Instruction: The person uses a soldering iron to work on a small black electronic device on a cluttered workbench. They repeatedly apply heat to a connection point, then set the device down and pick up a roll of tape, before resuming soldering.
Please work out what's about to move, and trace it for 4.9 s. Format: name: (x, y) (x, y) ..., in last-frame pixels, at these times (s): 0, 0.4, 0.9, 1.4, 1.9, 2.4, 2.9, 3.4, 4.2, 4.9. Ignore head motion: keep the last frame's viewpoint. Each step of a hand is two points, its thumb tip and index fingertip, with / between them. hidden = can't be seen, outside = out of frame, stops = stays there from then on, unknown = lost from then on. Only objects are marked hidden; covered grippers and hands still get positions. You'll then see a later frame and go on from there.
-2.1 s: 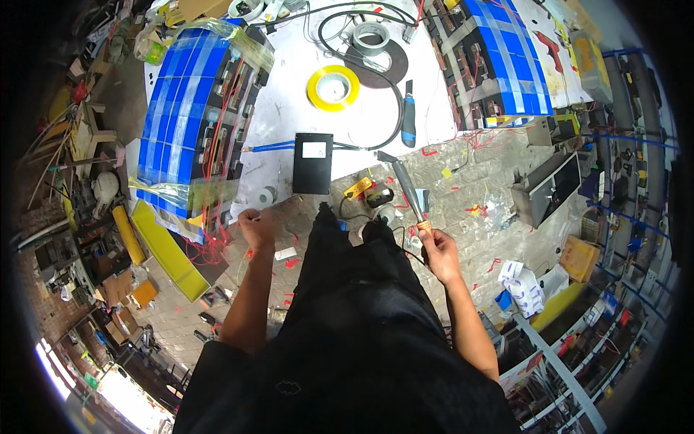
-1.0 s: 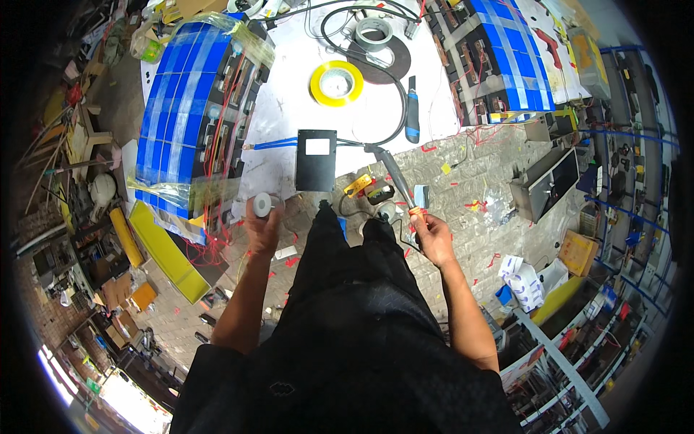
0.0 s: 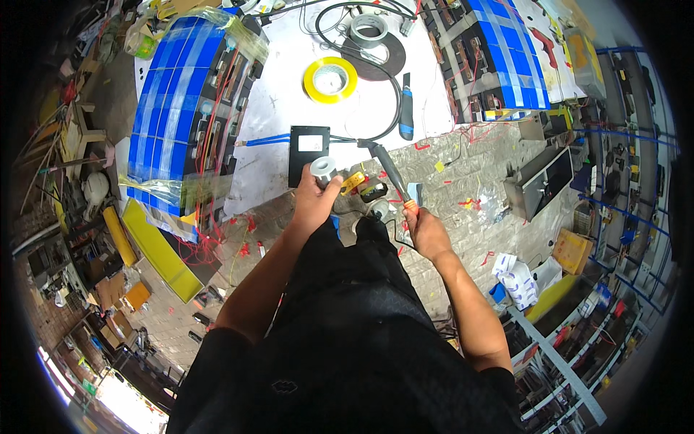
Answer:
small spool of solder wire: (324, 170) (332, 155) (330, 152) (329, 150) (330, 149) (330, 149) (330, 149) (325, 151) (330, 158) (335, 154)
left hand: (338, 177)/(329, 167) (344, 161)/(334, 153) (343, 156)/(335, 153) (341, 154)/(333, 155) (342, 153)/(336, 157) (342, 152)/(337, 156) (344, 151)/(339, 155) (339, 153)/(332, 154) (342, 163)/(336, 153) (347, 157)/(340, 149)

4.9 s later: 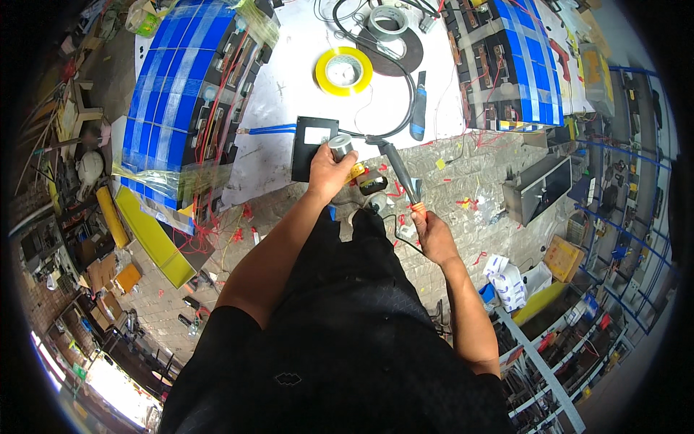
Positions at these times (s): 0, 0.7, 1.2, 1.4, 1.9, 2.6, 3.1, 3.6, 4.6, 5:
small spool of solder wire: (342, 148) (343, 144) (346, 142) (346, 141) (338, 141) (339, 141) (347, 143) (352, 143) (356, 140) (357, 140)
left hand: (354, 152)/(346, 143) (358, 149)/(349, 146) (360, 147)/(350, 143) (360, 146)/(350, 142) (352, 146)/(341, 139) (352, 148)/(344, 137) (361, 150)/(352, 142) (365, 150)/(355, 142) (368, 147)/(356, 141) (370, 146)/(357, 141)

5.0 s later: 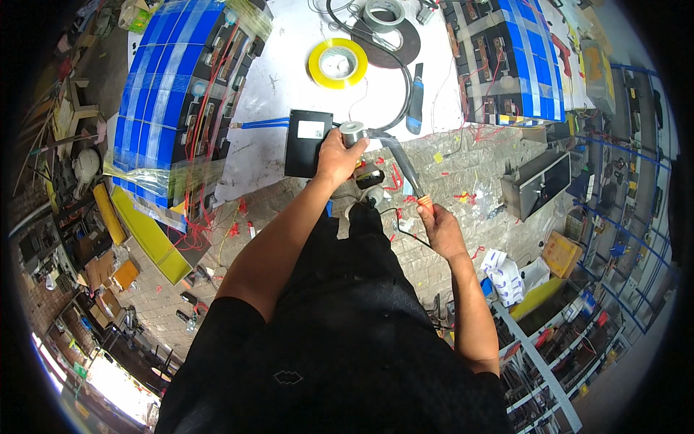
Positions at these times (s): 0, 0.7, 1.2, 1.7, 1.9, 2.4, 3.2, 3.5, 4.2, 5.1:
soldering iron with orange handle: (415, 183) (416, 183) (416, 183) (415, 184) (416, 184) (423, 188) (417, 193) (408, 189) (401, 187) (400, 182)
small spool of solder wire: (352, 133) (353, 132) (301, 151) (268, 169) stops
black electronic box with blue leads: (309, 142) (309, 142) (309, 142) (309, 142) (309, 142) (307, 142) (316, 114) (323, 101) (319, 110) (321, 110)
left hand: (365, 139)/(352, 134) (363, 140)/(353, 132) (316, 160)/(302, 146) (281, 175)/(265, 158) (281, 177)/(264, 155) (316, 191)/(325, 161) (331, 110)/(336, 97) (335, 92)/(345, 68) (336, 89)/(341, 63) (338, 86)/(343, 62)
right hand: (419, 208)/(427, 216) (420, 208)/(427, 214) (419, 209)/(428, 216) (420, 208)/(427, 216) (420, 208)/(427, 218) (428, 214)/(425, 231) (417, 221)/(416, 232) (407, 218)/(408, 224) (401, 215)/(402, 223) (401, 209)/(401, 217)

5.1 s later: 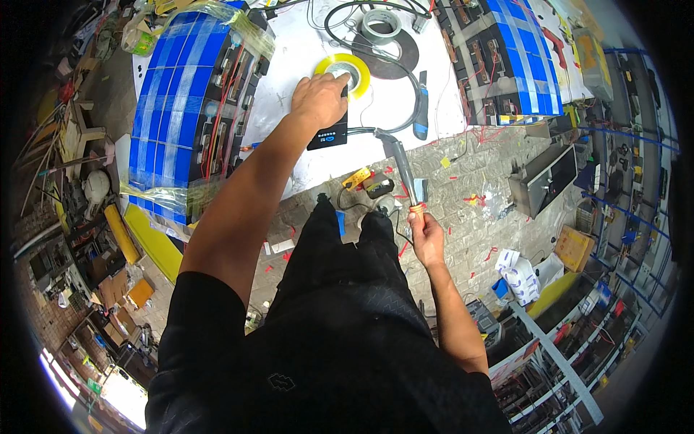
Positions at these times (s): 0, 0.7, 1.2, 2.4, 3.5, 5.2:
soldering iron with orange handle: (410, 189) (409, 189) (412, 190) (412, 189) (423, 204) (427, 209)
black electronic box with blue leads: (329, 124) (329, 125) (329, 125) (328, 125) (331, 143) (332, 139)
left hand: (343, 100)/(346, 76) (342, 99)/(344, 77) (343, 99)/(345, 77) (342, 99)/(344, 76) (339, 173)/(349, 166) (343, 147)/(353, 137)
right hand: (412, 214)/(413, 222) (411, 215)/(414, 226) (412, 216)/(413, 223) (413, 214)/(414, 220) (425, 231)/(424, 241) (428, 238)/(427, 249)

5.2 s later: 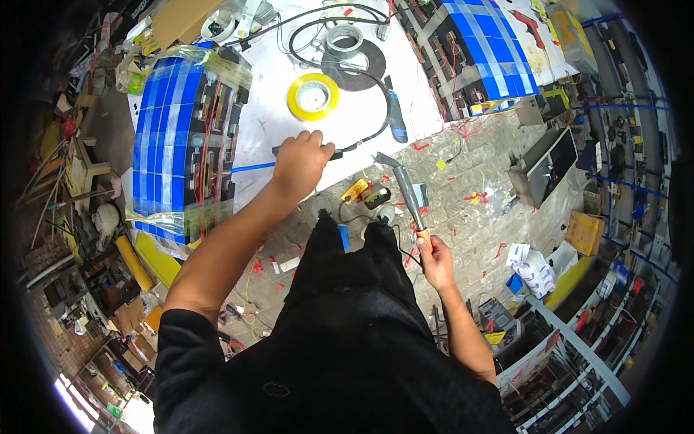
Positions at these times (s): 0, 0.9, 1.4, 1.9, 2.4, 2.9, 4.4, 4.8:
soldering iron with orange handle: (414, 212) (416, 228) (416, 218) (398, 197) (402, 195) (404, 192) (411, 194) (397, 197)
left hand: (321, 161)/(329, 151) (342, 179)/(348, 171) (356, 147)/(355, 145) (355, 128)/(354, 125) stops
right hand: (418, 240)/(419, 251) (421, 255)/(419, 265) (421, 247)/(422, 259) (407, 221)/(410, 234) (411, 217)/(413, 232) (413, 214)/(417, 229) (421, 219)/(430, 224) (417, 227)/(425, 219)

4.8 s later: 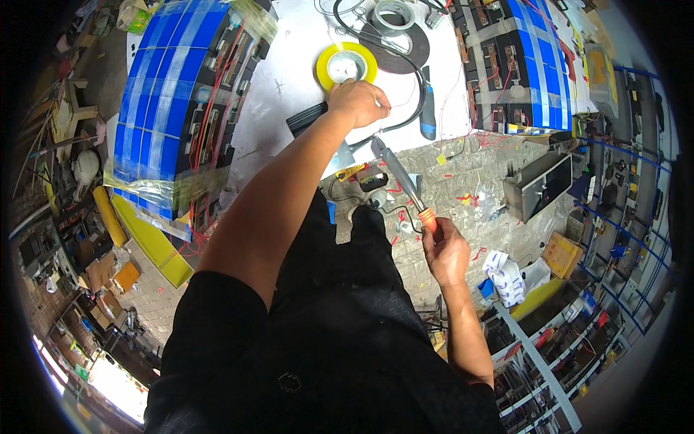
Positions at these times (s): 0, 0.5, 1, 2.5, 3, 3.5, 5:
soldering iron with orange handle: (413, 195) (404, 195) (401, 192) (401, 195) (402, 198) (428, 216) (433, 219)
black electronic box with blue leads: (319, 138) (319, 138) (319, 138) (319, 138) (319, 138) (319, 138) (328, 162)
left hand: (387, 113)/(385, 110) (386, 113)/(381, 108) (385, 114)/(382, 111) (384, 113)/(380, 110) (384, 112)/(380, 110) (381, 114)/(377, 105) (338, 173)/(335, 161)
right hand: (428, 230)/(437, 223) (424, 234)/(429, 222) (419, 234)/(427, 218) (416, 238)/(425, 225) (415, 239)/(425, 227) (434, 256)/(438, 246) (439, 251)/(435, 254)

